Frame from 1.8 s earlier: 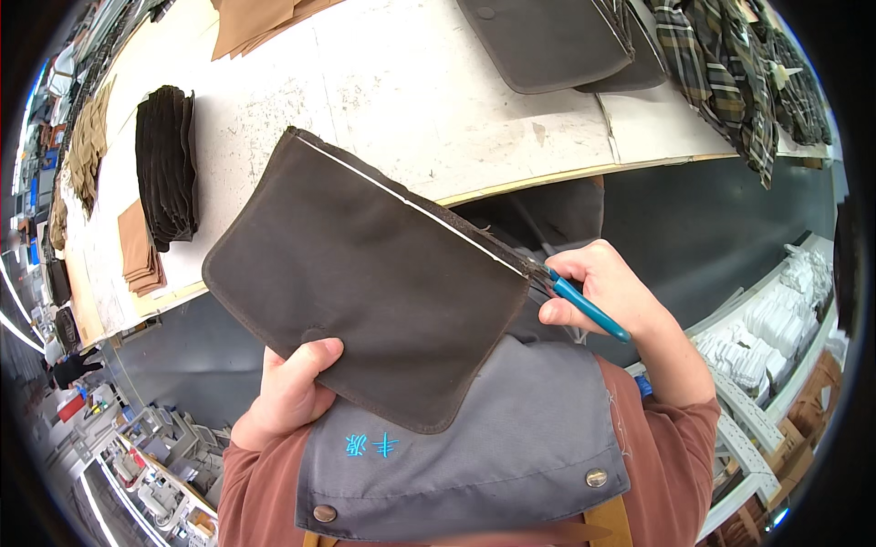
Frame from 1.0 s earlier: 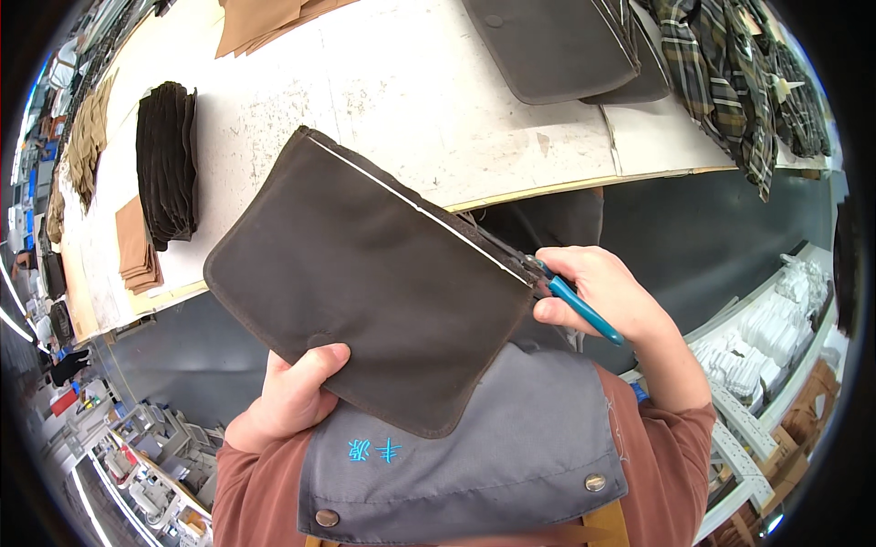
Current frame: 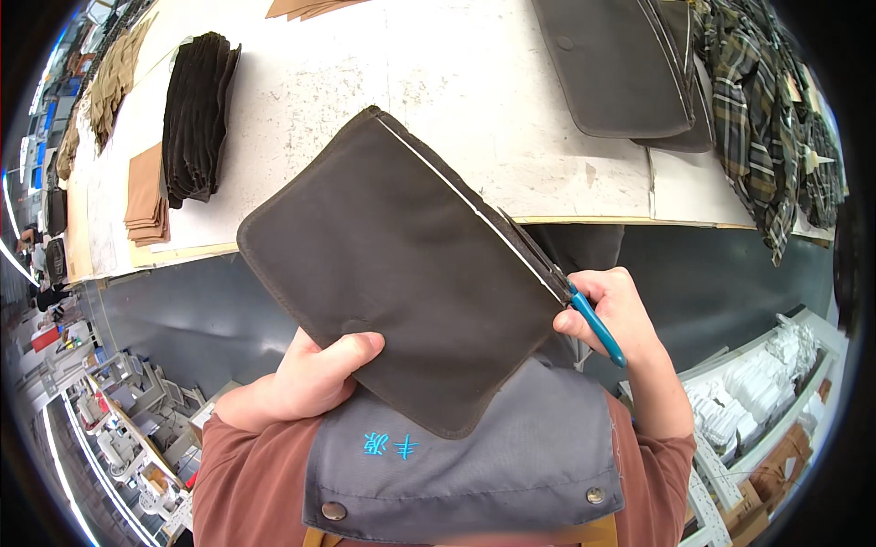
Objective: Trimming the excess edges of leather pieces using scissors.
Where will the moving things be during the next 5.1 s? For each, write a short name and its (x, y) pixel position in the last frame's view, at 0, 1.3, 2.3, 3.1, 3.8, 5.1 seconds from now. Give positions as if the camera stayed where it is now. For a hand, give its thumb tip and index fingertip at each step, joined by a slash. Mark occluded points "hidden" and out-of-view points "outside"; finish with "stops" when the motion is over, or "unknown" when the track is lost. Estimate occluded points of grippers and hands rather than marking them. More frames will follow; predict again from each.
teal-handled scissors: (568, 291) (578, 274) (571, 282) (555, 264) (564, 264) (549, 246)
left hand: (372, 343)/(388, 290) (374, 335)/(395, 291) (371, 337)/(387, 287) (378, 340)/(400, 291) (382, 326)/(400, 301) (383, 321)/(405, 296)
right hand: (538, 325)/(588, 316) (546, 309)/(585, 290) (533, 325)/(597, 301) (518, 304)/(583, 275) (522, 309)/(585, 286) (505, 283)/(578, 267)

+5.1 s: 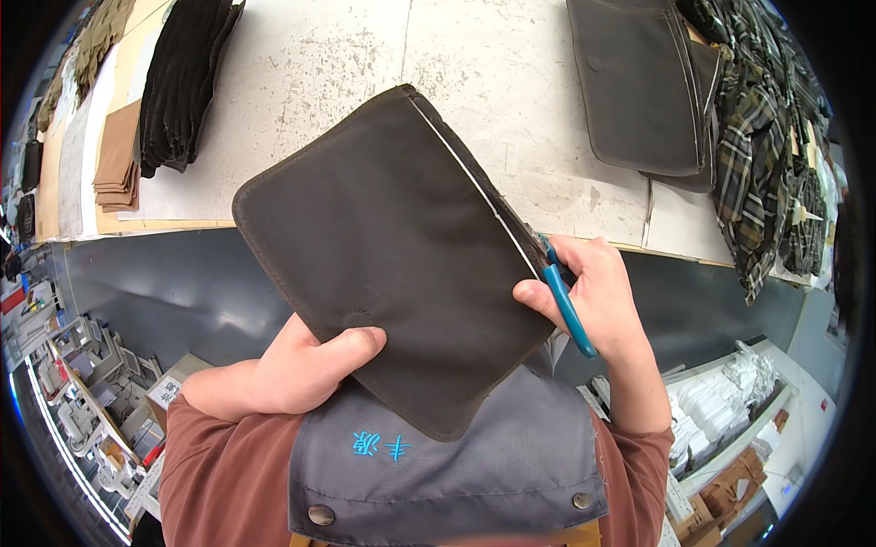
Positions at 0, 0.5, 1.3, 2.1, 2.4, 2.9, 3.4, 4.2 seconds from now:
teal-handled scissors: (549, 267) (551, 267) (543, 248) (545, 249) (548, 253) (545, 254) (539, 232) (531, 230)
right hand: (502, 300)/(573, 289) (504, 302)/(575, 294) (496, 284)/(565, 275) (497, 289)/(570, 278) (497, 291)/(571, 282) (497, 286)/(564, 287) (492, 268)/(559, 260) (485, 262)/(555, 267)

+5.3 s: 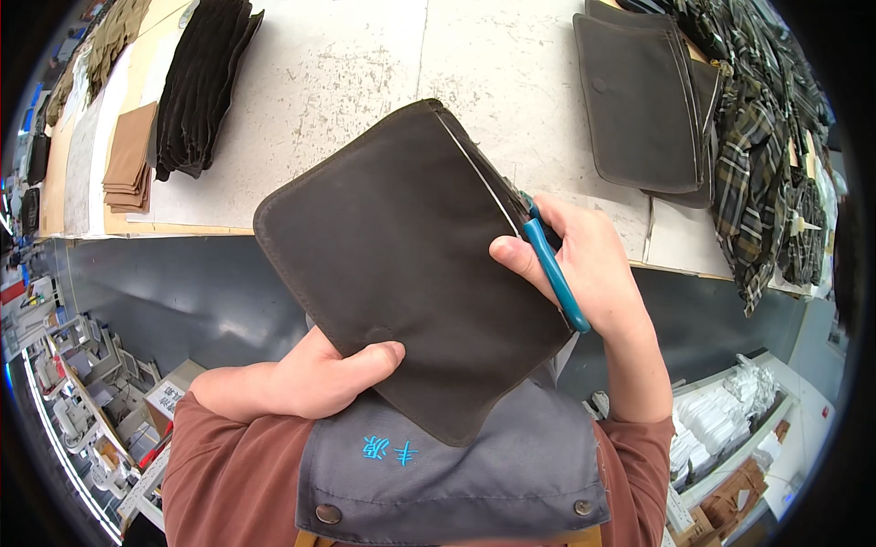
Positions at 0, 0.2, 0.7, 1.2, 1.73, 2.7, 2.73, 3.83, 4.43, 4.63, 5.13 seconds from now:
teal-handled scissors: (531, 223) (531, 221) (531, 218) (533, 210) (519, 204) (587, 232) (590, 244) (553, 334) (554, 332) (551, 327) (550, 325)
dark leather piece: (415, 269) (414, 268) (413, 266) (414, 267) (413, 266) (353, 223) (354, 220) (390, 308) (388, 300) stops
left hand: (397, 346)/(428, 316) (395, 344)/(427, 315) (397, 343)/(425, 313) (396, 344)/(428, 316) (397, 345)/(427, 318) (331, 288)/(348, 244) (325, 278)/(339, 233) (332, 371)/(348, 309) (331, 365)/(347, 302) stops
right hand: (483, 255)/(553, 257) (484, 254)/(555, 259) (485, 250)/(550, 261) (486, 246)/(553, 251) (475, 235)/(554, 246) (557, 248)/(577, 266) (562, 262)/(579, 278) (526, 369)/(569, 348) (534, 372)/(571, 348) (522, 366)/(564, 353) (523, 358)/(561, 352)

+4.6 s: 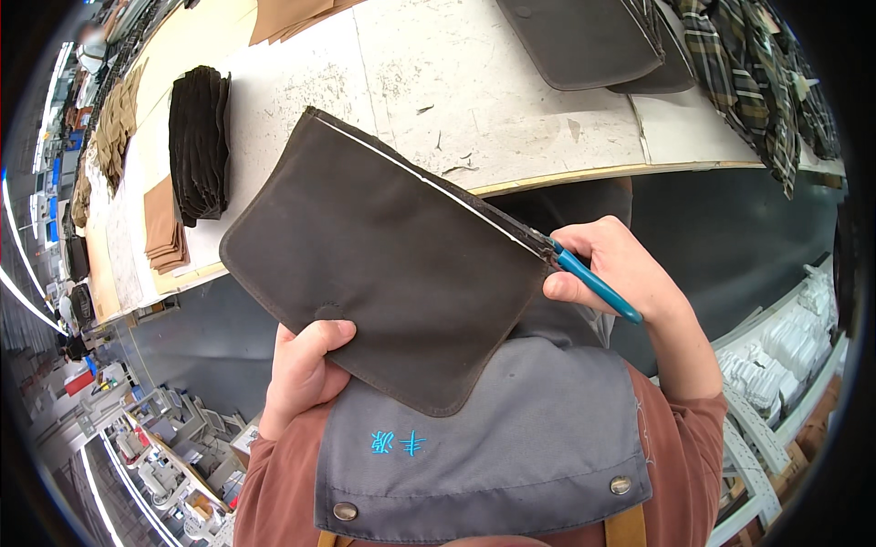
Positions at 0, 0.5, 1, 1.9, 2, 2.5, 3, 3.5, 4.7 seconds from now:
teal-handled scissors: (556, 252) (554, 250) (553, 251) (592, 246) (591, 247) (589, 251) (593, 252) (590, 254) (600, 259)
dark leather piece: (381, 261) (380, 258) (379, 256) (382, 247) (385, 247) (395, 246) (407, 246) stops
left hand: (337, 328)/(348, 273) (339, 324)/(348, 270) (337, 321)/(348, 268) (324, 301)/(340, 252) (320, 296)/(340, 249) unknown
right hand: (529, 296)/(586, 279) (529, 288)/(583, 280) (528, 287)/(571, 282) (584, 268)/(598, 277) (581, 271)/(597, 277) (572, 291)/(615, 272) (574, 300)/(618, 259) (573, 302)/(621, 260) (579, 311)/(632, 269)

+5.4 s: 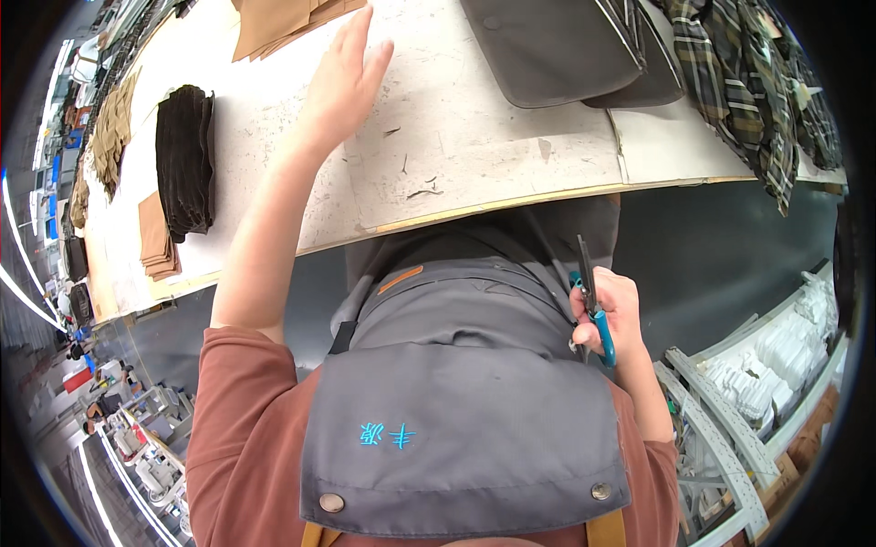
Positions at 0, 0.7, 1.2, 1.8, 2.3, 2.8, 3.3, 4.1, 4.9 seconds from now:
teal-handled scissors: (591, 301) (601, 278) (557, 272) (537, 271) (577, 275) (672, 266) (671, 251) (673, 240) (631, 148)
dark leather piece: (550, 41) (550, 41) (550, 41) (550, 41) (550, 41) (550, 41) (597, 15) outside (121, 66)
dark leather piece: hidden (135, 214) (169, 186) (72, 173) (312, 160) stops
stack of dark leather pieces: (582, 48) (582, 48) (582, 48) (582, 48) (582, 48) (582, 48) (600, 18) outside (128, 54)
left hand: (389, 47)/(372, 8) (185, 186)/(154, 162) (194, 221)/(179, 206) (89, 224)/(91, 218) (384, 291)/(385, 179) (494, 17)/(493, 25) (580, 20)/(574, 21) (202, 66)/(191, 34) (122, 85)/(122, 81)
right hand: (559, 349)/(586, 311) (583, 299)/(592, 293) (527, 295)/(555, 286) (505, 288)/(534, 287) (555, 296)/(549, 293) (665, 261)/(644, 263) (660, 242)/(645, 253) (656, 226)/(645, 244) (620, 135)/(608, 149)

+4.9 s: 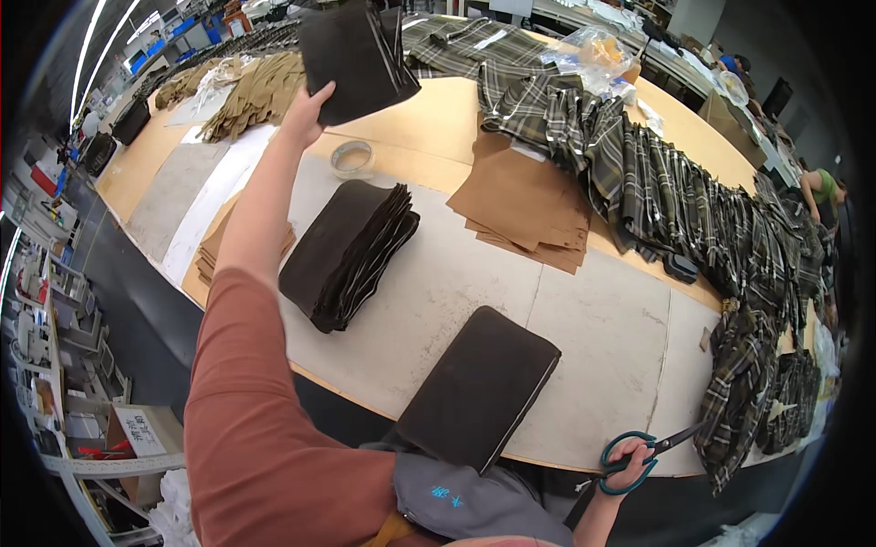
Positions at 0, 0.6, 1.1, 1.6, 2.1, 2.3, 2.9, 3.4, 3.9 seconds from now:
teal-handled scissors: (646, 453) (649, 452) (648, 448) (568, 417) (610, 445) (655, 468) (570, 530) (581, 503) (570, 481)
dark leather piece: (346, 66) (352, 98) stops
dark leather piece: (479, 388) (479, 388) (479, 388) (488, 408) (482, 453) (479, 451) (466, 486) (484, 421) (477, 428)
stack of dark leather pieces: (359, 62) (363, 101) stops
left hand: (332, 85)/(329, 76) (293, 189)/(294, 165) (411, 379)/(415, 344) (451, 410)/(457, 385) (444, 468)/(461, 449) (429, 459)/(450, 439) (420, 487)/(442, 458) (427, 409)/(410, 425) (520, 405)/(528, 396)
right hand: (645, 445)/(632, 448) (646, 444)/(632, 449) (643, 435)/(626, 449) (523, 429)/(549, 430) (562, 446)/(581, 452) (618, 458)/(631, 459) outside/(568, 523) (555, 508)/(571, 503) (542, 498)/(577, 485)

